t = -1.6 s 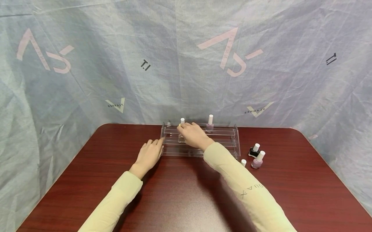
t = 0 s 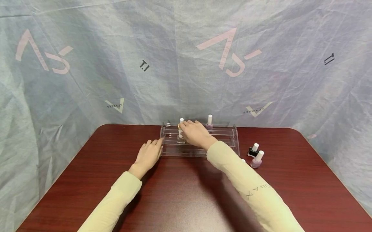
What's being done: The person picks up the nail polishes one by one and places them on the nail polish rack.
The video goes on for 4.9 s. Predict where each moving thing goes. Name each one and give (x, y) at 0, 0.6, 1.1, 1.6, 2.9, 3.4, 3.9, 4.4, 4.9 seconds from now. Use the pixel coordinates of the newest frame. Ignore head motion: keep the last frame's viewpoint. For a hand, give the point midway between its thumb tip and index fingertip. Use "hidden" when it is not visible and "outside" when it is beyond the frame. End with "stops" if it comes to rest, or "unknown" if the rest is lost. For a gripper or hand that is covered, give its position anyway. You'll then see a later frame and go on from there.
dark blue nail polish bottle with white cap: (242, 162) (242, 162) (242, 162) (242, 162) (242, 162) (242, 162) (242, 162) (237, 173) (237, 173)
right hand: (182, 131) (190, 135) (196, 139) (203, 146) (228, 157) (236, 161) (238, 163) (239, 165) (240, 165)

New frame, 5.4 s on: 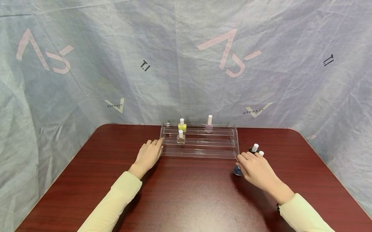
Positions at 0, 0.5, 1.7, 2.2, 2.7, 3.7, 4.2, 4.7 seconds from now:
dark blue nail polish bottle with white cap: (238, 169) (235, 165) (224, 151) (219, 142) (214, 136) (209, 137) stops
right hand: (239, 164) (236, 161) (225, 146) (220, 137) (215, 130) (208, 131) stops

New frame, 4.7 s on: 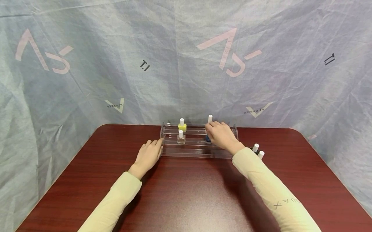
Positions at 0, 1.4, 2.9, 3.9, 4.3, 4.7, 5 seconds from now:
lilac pink nail polish bottle with white cap: (260, 156) (260, 156) (260, 156) (260, 156) (254, 164) stops
right hand: (208, 132) (218, 131) (246, 146) (258, 155) (259, 157) stops

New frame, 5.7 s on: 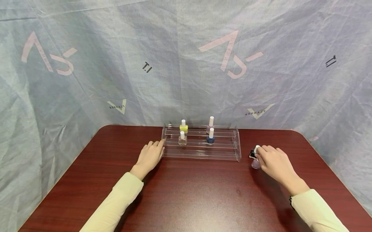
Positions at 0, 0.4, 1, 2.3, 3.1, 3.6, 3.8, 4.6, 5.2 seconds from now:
lilac pink nail polish bottle with white cap: (256, 162) (253, 160) (242, 158) (214, 163) (199, 161) (190, 159) (188, 158) (183, 150) (182, 147)
right hand: (260, 156) (257, 154) (246, 152) (213, 157) (197, 154) (189, 151) (186, 150) (181, 143) (180, 140)

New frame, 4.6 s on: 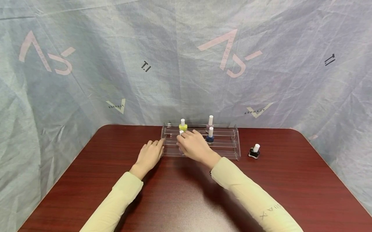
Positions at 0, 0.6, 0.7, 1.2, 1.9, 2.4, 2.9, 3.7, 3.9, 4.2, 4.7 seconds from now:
right hand: (180, 142) (179, 139) (179, 139) (178, 141) (177, 141) (177, 141) (177, 141) (182, 137) (185, 137) (191, 139) (205, 142)

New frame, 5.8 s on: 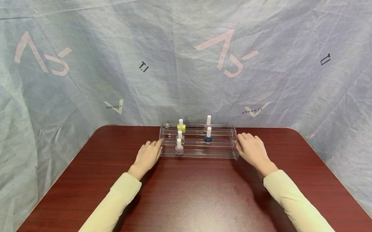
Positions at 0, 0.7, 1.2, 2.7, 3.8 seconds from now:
right hand: (239, 142) (252, 143) (253, 146) (255, 146) (252, 141)

